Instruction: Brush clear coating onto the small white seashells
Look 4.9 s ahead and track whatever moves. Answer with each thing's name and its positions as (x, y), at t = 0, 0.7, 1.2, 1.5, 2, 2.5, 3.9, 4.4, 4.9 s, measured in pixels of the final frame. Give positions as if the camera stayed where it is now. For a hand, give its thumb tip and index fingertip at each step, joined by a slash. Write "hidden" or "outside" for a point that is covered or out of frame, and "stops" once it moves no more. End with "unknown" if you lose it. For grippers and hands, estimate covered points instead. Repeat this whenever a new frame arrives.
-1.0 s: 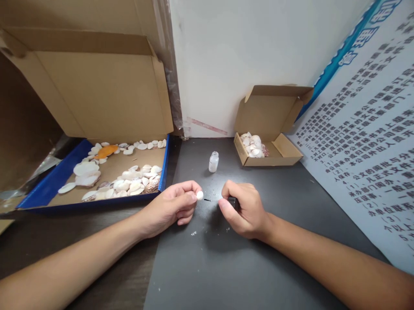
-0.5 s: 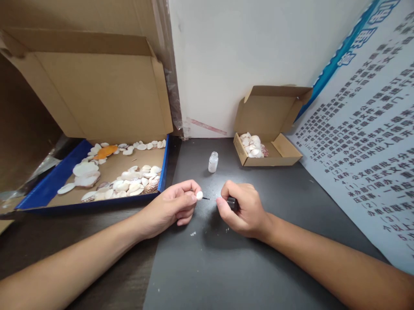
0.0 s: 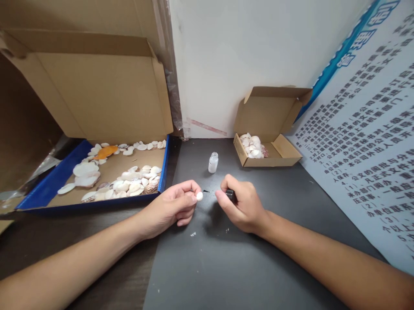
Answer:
coating brush with black cap: (221, 194) (224, 207) (221, 207) (220, 207) (223, 206) (223, 206) (219, 210) (219, 214) (221, 211)
left hand: (203, 195)/(197, 199) (200, 193)/(196, 195) (199, 196)/(191, 196) (200, 196)/(191, 198) stops
right hand: (217, 193)/(227, 201) (223, 215)/(226, 216) (220, 216)/(225, 215) (215, 218)/(222, 215) (217, 218)/(226, 217) (218, 217)/(224, 215) (212, 220)/(224, 223) (212, 227)/(220, 223) (212, 221)/(225, 222)

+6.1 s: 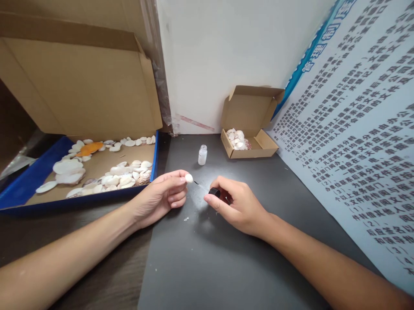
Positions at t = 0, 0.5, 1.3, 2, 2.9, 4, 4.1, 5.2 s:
small white seashell: (189, 178) (189, 178) (190, 180) (191, 180) (194, 182) (193, 183) stops
right hand: (205, 198)/(215, 201) (205, 200)/(214, 201) (208, 195)/(218, 199) (208, 193)/(216, 197) (209, 191)/(219, 197) (216, 187)/(223, 197) (217, 186)/(220, 196) (213, 186)/(220, 196)

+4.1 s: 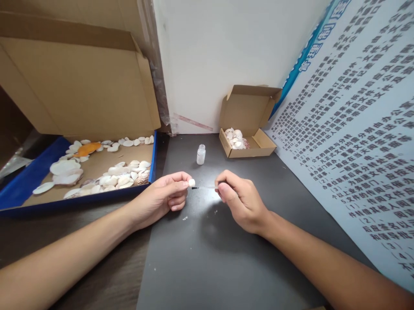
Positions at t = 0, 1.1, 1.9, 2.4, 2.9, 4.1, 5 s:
small white seashell: (191, 183) (193, 184) (192, 188) stops
left hand: (194, 182)/(191, 187) (195, 183)/(190, 187) (197, 185)/(190, 191) (198, 187)/(191, 192) stops

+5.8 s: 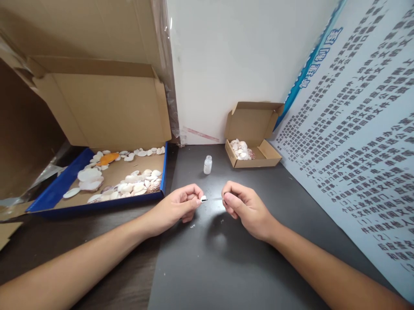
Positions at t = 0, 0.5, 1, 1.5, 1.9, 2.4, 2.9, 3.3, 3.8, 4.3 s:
small white seashell: (203, 198) (202, 198) (203, 197) (201, 197) (200, 196) (198, 193) (196, 191) (196, 191) (198, 192) (200, 194)
left hand: (207, 199)/(201, 201) (207, 196)/(201, 201) (205, 196)/(200, 201) (204, 195)/(200, 200) (204, 195)/(198, 200) (200, 192)/(196, 196) (199, 194)/(195, 196) (201, 193)/(196, 195) (203, 192)/(198, 196) (205, 196)/(200, 198)

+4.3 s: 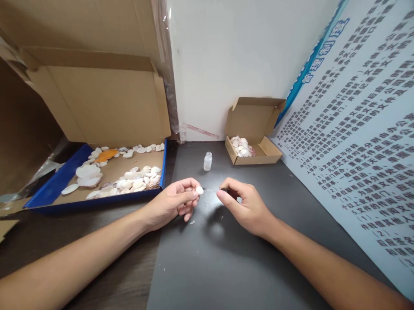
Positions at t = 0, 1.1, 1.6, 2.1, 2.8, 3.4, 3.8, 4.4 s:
right hand: (217, 191)/(225, 201) (221, 184)/(230, 196) (219, 189)/(231, 199) (218, 191)/(229, 201) (224, 183)/(229, 201) (223, 183)/(230, 198) (223, 183)/(229, 200) (219, 187)/(227, 199)

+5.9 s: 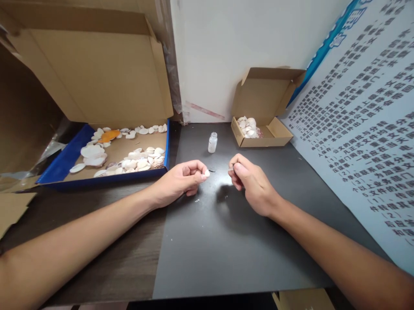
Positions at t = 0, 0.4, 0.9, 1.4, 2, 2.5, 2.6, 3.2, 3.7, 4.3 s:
right hand: (233, 164)/(234, 178) (227, 169)/(232, 179) (227, 170)/(230, 178) (230, 167)/(232, 177) (229, 169)/(233, 179) (227, 172)/(231, 181) (229, 169)/(234, 180) (224, 175)/(230, 183) (224, 177)/(230, 186) (225, 173)/(231, 185)

